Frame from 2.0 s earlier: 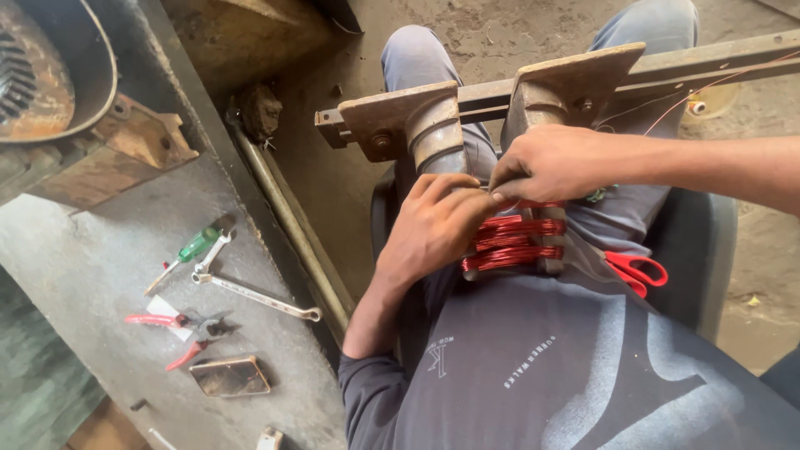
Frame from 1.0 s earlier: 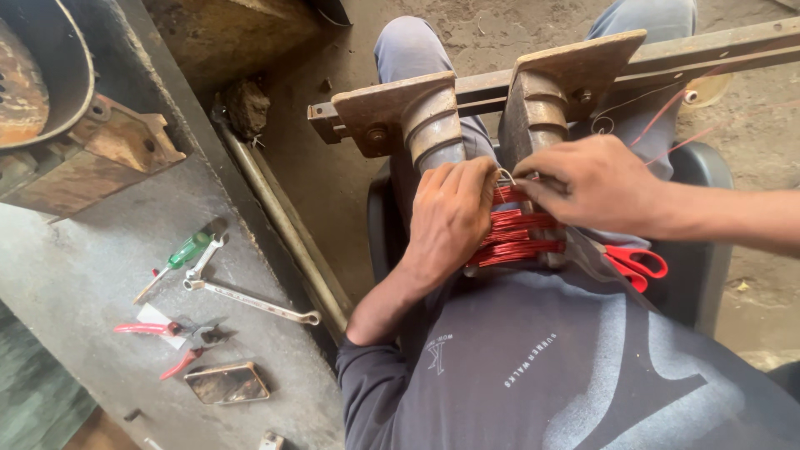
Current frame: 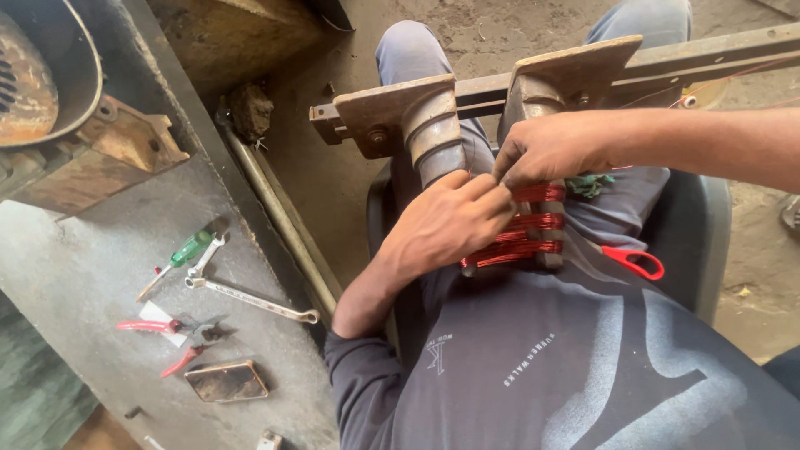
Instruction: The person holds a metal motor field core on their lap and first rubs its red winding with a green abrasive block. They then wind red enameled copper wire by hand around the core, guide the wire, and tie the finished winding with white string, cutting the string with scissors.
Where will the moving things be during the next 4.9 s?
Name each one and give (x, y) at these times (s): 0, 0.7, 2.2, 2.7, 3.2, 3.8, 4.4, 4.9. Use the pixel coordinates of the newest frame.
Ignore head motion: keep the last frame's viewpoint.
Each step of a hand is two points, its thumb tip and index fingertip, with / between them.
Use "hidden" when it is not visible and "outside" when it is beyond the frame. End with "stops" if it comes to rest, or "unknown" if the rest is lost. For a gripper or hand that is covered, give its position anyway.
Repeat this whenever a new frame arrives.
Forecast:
white string: (528, 180) (573, 154) (505, 190) (506, 194) (507, 197) (513, 195) (519, 220) (531, 247)
left hand: (492, 220)/(501, 208) (486, 201)/(505, 166) (499, 221)/(503, 186) (503, 221)/(501, 188) (503, 217)/(501, 196) (504, 221)/(490, 196) (479, 175)/(466, 182) (500, 217)/(511, 209)
right hand: (505, 194)/(504, 192) (514, 226)/(512, 206) (521, 202)/(510, 187) (536, 204)/(516, 185) (528, 205)/(521, 196) (532, 192)/(523, 188) (554, 252)/(544, 239) (570, 287)/(558, 282)

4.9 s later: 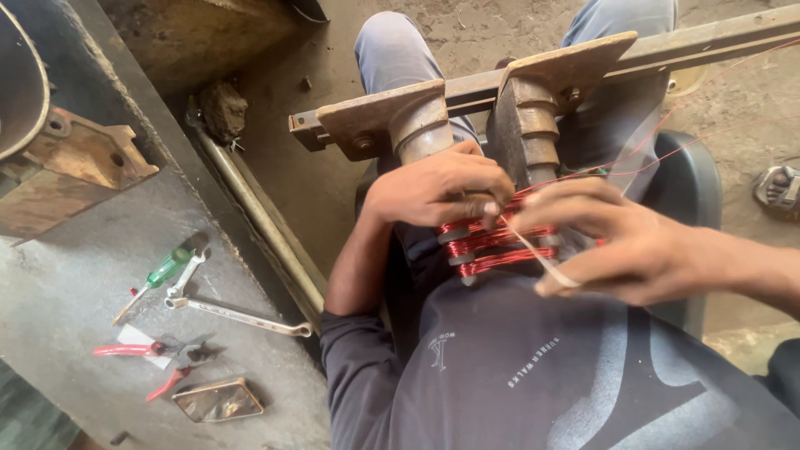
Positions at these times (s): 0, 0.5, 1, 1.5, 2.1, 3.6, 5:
white string: (530, 247) (536, 207) (530, 218) (523, 227) (514, 221) (530, 209) (496, 202)
left hand: (496, 217)/(506, 207) (504, 208)/(516, 193) (497, 215)/(508, 212) (507, 217)/(513, 211) (496, 208)/(508, 183) (492, 235)/(504, 215) (486, 218)/(485, 200)
right hand: (573, 287)/(560, 283) (542, 231)/(562, 188) (549, 236)/(572, 242) (549, 250)/(568, 261) (533, 291)/(554, 281) (489, 165)/(492, 141) (512, 210)/(506, 197)

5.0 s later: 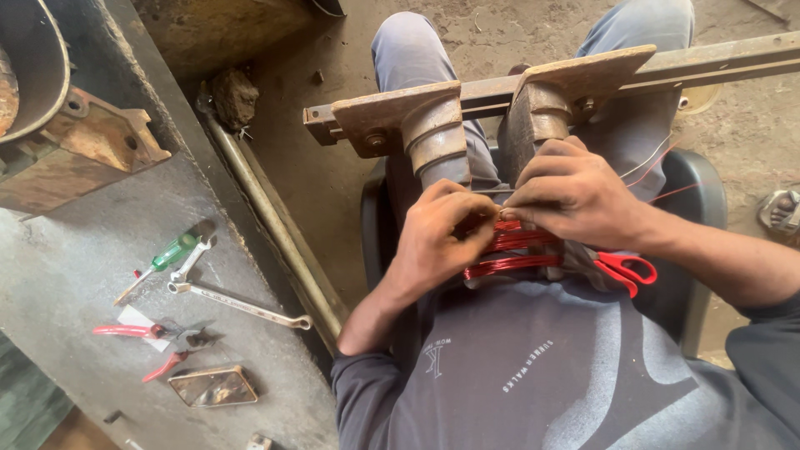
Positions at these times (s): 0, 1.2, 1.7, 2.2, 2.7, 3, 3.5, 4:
red-handled scissors: (606, 264) (606, 264) (606, 264) (606, 264) (606, 271) (603, 264) (695, 292) (645, 275)
white string: (502, 209) (514, 206) (514, 199) (515, 215) (553, 197) (553, 198) (546, 195) (540, 200)
left hand: (492, 224)/(492, 206) (499, 270)/(496, 261) (503, 235)/(518, 213) (499, 231)/(507, 217) (519, 216)/(529, 205) (503, 237)/(515, 207) (499, 215)/(517, 209) (505, 213)/(490, 199)
right hand: (517, 218)/(512, 204) (522, 191)/(540, 191) (516, 195)/(529, 190) (521, 203)/(533, 186) (628, 280)/(626, 261) (619, 289)/(626, 267) (710, 333)/(713, 312) (652, 323)/(650, 263)

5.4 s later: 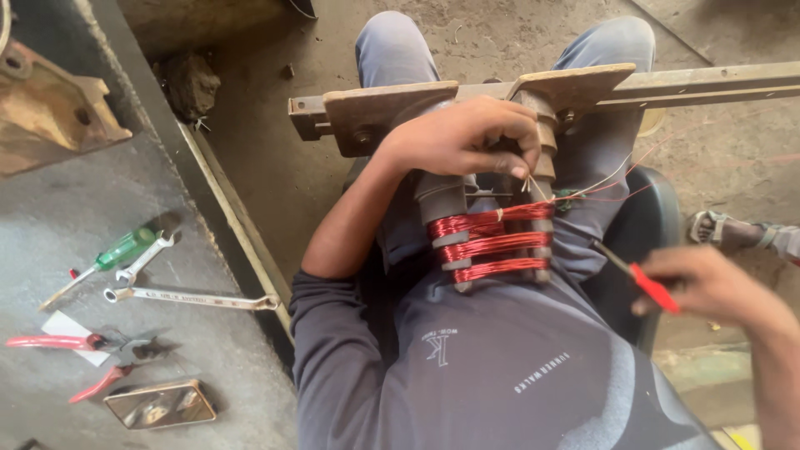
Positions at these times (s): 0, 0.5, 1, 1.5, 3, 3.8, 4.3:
red-handled scissors: (638, 276) (566, 270) (639, 292) stops
white string: (538, 189) (546, 193) (542, 211) (582, 198) (499, 232) (490, 227) (596, 202)
left hand: (523, 179)/(526, 165) (531, 183)/(530, 165) (523, 205)/(527, 193) (479, 205)/(486, 167) (485, 215)/(493, 207) (479, 258)/(493, 243) (492, 246)/(502, 216)
right hand: (633, 314)/(631, 278) (586, 304)/(573, 281) (544, 224)/(550, 208) (526, 244)/(519, 224) (523, 256)/(496, 234) (503, 226)/(487, 217) (494, 266)/(484, 242)

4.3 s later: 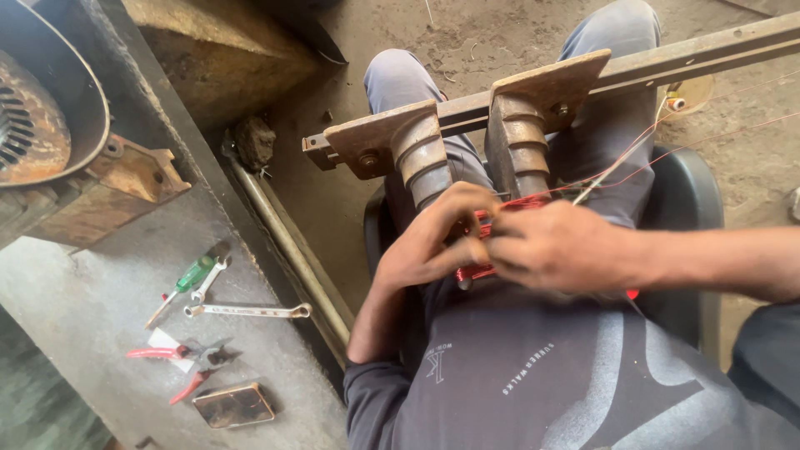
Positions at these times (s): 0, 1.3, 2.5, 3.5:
white string: (588, 190) (500, 230) (517, 256) (498, 238)
left hand: (486, 245)/(491, 215) (496, 239)/(473, 210) (493, 261)/(517, 248) (497, 257)/(491, 227)
right hand: (502, 265)/(487, 243) (517, 239)/(510, 225) (525, 289)/(550, 294) (516, 231)/(512, 221)

